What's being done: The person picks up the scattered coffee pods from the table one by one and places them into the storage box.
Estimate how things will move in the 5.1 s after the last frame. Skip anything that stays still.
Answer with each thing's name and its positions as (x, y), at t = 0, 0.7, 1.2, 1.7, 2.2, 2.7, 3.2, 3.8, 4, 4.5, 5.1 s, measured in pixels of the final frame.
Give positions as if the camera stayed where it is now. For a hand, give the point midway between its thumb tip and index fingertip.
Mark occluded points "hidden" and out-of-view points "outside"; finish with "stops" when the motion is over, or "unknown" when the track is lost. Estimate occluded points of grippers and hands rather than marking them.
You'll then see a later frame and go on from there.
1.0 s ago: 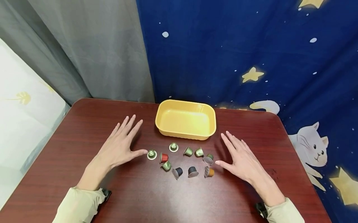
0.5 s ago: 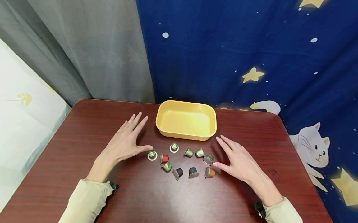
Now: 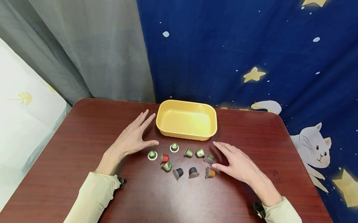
green coffee pod: (209, 160) (209, 160) (209, 160) (209, 160) (209, 160) (210, 160) (212, 157) (213, 149) (212, 147) (210, 139) (210, 131)
left hand: (152, 128) (154, 124) (157, 121) (158, 120) (158, 118) stops
right hand: (210, 155) (207, 159) (207, 160) (207, 161) (207, 162) (208, 162) (209, 158) (210, 150) (210, 148) (208, 141) (207, 133)

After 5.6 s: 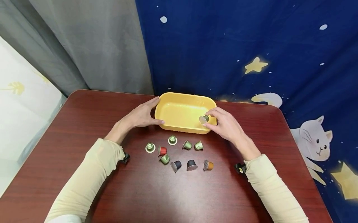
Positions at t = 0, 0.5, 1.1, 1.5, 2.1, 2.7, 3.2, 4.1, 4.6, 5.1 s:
green coffee pod: (204, 120) (200, 117) (195, 114) (192, 113) (188, 111) (186, 112) (185, 112) (184, 112) stops
right hand: (201, 122) (198, 120) (193, 115) (190, 114) (186, 112) (184, 112) (183, 112) (181, 113) stops

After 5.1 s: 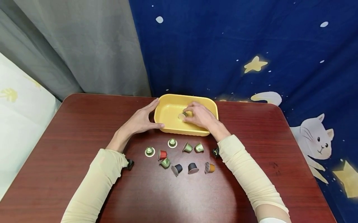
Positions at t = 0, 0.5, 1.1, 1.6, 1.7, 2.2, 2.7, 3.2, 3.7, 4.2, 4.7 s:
right hand: (180, 116) (180, 114) (181, 112) (185, 114) (185, 114) (188, 119) (195, 126) (199, 130) (201, 135) (203, 143) (201, 150)

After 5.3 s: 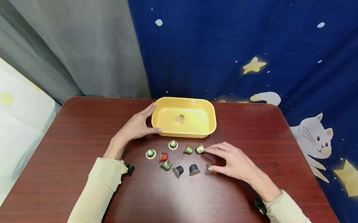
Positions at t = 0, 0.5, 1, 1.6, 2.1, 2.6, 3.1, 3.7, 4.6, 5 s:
orange coffee pod: (210, 169) (210, 169) (211, 168) (210, 166) (210, 158) (210, 151) (209, 144) (207, 140) (202, 132) (199, 129)
right hand: (204, 161) (205, 165) (205, 168) (205, 166) (205, 159) (205, 153) (205, 146) (204, 141) (198, 134) (196, 130)

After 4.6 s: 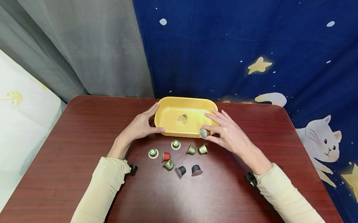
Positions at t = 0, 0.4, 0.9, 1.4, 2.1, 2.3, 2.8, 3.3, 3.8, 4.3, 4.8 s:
orange coffee pod: (205, 133) (202, 129) (199, 125) (195, 120) (193, 120) (192, 120) (191, 122) (191, 124) stops
right hand: (201, 134) (199, 130) (195, 126) (192, 121) (189, 121) (188, 121) (187, 122) (187, 125) (187, 124) (188, 123) (189, 122)

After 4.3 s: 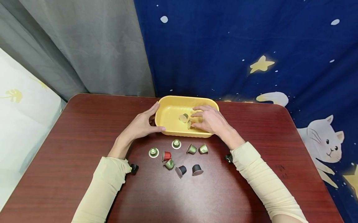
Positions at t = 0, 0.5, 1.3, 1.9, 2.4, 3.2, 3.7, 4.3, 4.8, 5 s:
right hand: (188, 122) (190, 121) (190, 124) (194, 131) (196, 138) (200, 147) (203, 151) stops

